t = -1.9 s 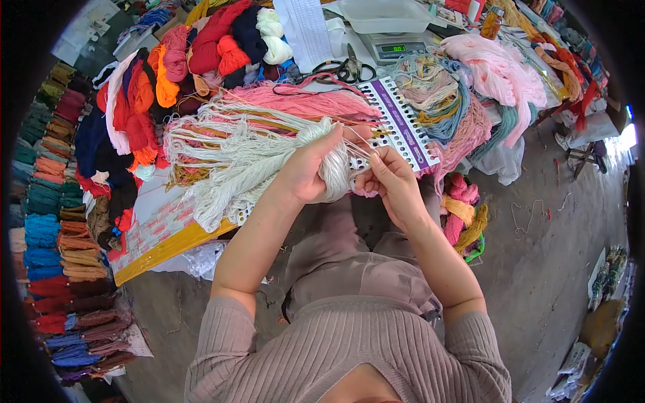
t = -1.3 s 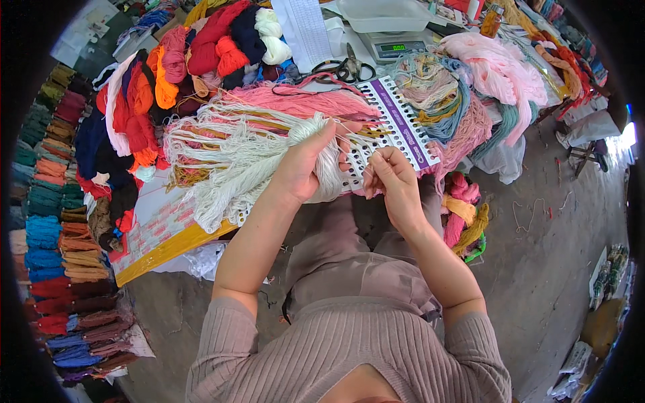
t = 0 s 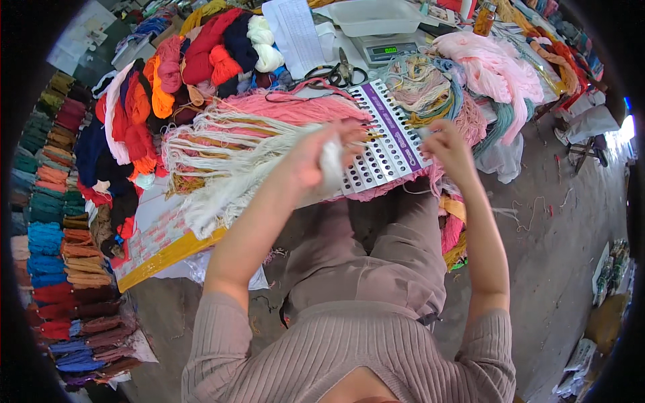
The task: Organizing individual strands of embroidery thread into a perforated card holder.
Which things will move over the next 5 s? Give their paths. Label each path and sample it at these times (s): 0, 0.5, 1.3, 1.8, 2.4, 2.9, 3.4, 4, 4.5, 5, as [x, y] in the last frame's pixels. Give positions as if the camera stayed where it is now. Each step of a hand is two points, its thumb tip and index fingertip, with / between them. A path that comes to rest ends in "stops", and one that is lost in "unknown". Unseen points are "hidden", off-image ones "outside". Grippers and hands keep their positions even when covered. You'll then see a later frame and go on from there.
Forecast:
white thread skein: [270, 166] [297, 155] [298, 145] [300, 143] [220, 169] [314, 145] [295, 139] [352, 264] [286, 229] [355, 257]
length of white thread strands: [421, 134] [380, 134] [369, 139] [363, 140] [295, 144] hidden hidden hidden hidden hidden
left hand: [338, 122]/[355, 127] [382, 141]/[385, 144] [352, 122]/[356, 131] [350, 132]/[350, 137] [151, 123]/[164, 105] [352, 142]/[360, 125] [322, 131]/[329, 104] [196, 252]/[275, 276] [172, 336]/[308, 383] [330, 305]/[367, 295]
right hand: [427, 140]/[428, 129] [395, 140]/[395, 140] [389, 148]/[394, 145] [388, 145]/[389, 146] [397, 143]/[392, 143] [384, 151]/[393, 137] [387, 151]/[396, 138] [408, 335]/[400, 338] [399, 270]/[391, 262] [402, 245]/[401, 232]

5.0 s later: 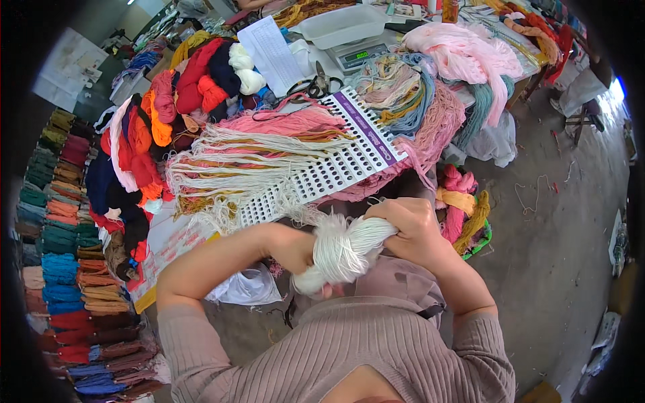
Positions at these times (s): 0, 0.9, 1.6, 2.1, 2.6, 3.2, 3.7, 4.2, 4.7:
white thread skein: [341, 249] [560, 257] [472, 236] [470, 244] [448, 206] [466, 219] stops
mustard yellow thread skein: [474, 222] [474, 222] [474, 222] [475, 214] [462, 179] [469, 180] [461, 179] [454, 183] hidden
left hand: [318, 294]/[353, 282] [482, 164]/[497, 135] [343, 245]/[350, 247] [350, 236]/[355, 238] [351, 236]/[356, 239] [347, 237]/[352, 240] [335, 246]/[339, 244] [191, 236]/[184, 230] [196, 210]/[188, 204]
right hand: [379, 230]/[373, 217] [604, 274]/[584, 228] [482, 221]/[483, 221] [475, 246]/[475, 237] [452, 205]/[452, 202] [450, 205]/[455, 189] [455, 189]/[456, 185] [471, 164]/[469, 160] [431, 133]/[428, 127]

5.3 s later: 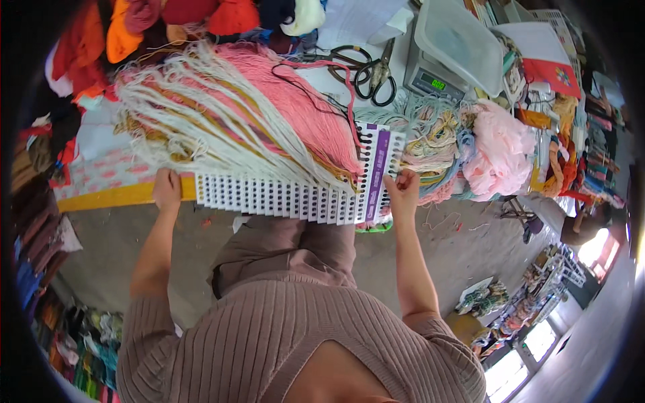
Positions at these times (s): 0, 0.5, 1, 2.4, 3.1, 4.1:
bunch of threaded holder cards: [378, 174] [380, 204] [573, 275] [423, 180] [405, 189] [507, 245]
white and purple thread card: hidden hidden [355, 141] [348, 144] [379, 152] hidden
left hand: [172, 171]/[170, 173] [345, 224]/[352, 211] [233, 73]/[246, 73] [342, 168]/[341, 150] [349, 191]/[356, 175] [298, 139]/[296, 136]
right hand: [385, 178]/[398, 176] [401, 199]/[398, 190] [571, 276]/[570, 267] [438, 180]/[436, 180] [417, 162]/[405, 161] [524, 238]/[516, 219]

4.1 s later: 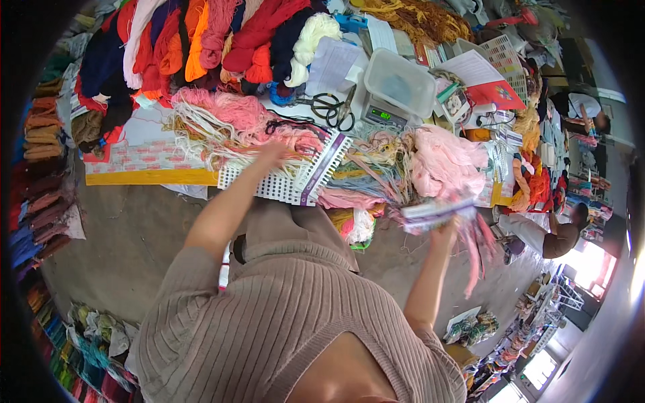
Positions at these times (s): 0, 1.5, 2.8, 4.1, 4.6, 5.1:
bunch of threaded holder cards: [438, 214] [432, 201] [382, 192] [364, 190] [402, 210] [438, 222]
white and purple thread card: [326, 161] [296, 140] [337, 166] [337, 180] hidden hidden
left hand: [285, 152]/[284, 151] [285, 152]/[284, 158] [330, 191]/[321, 190] [317, 205]/[326, 202] [286, 161]/[289, 157] [257, 143]/[253, 140]
right hand: [458, 210]/[452, 200] [449, 198]/[446, 191] [397, 181]/[391, 178] [380, 175]/[370, 171] [413, 208]/[408, 199] [462, 222]/[456, 207]

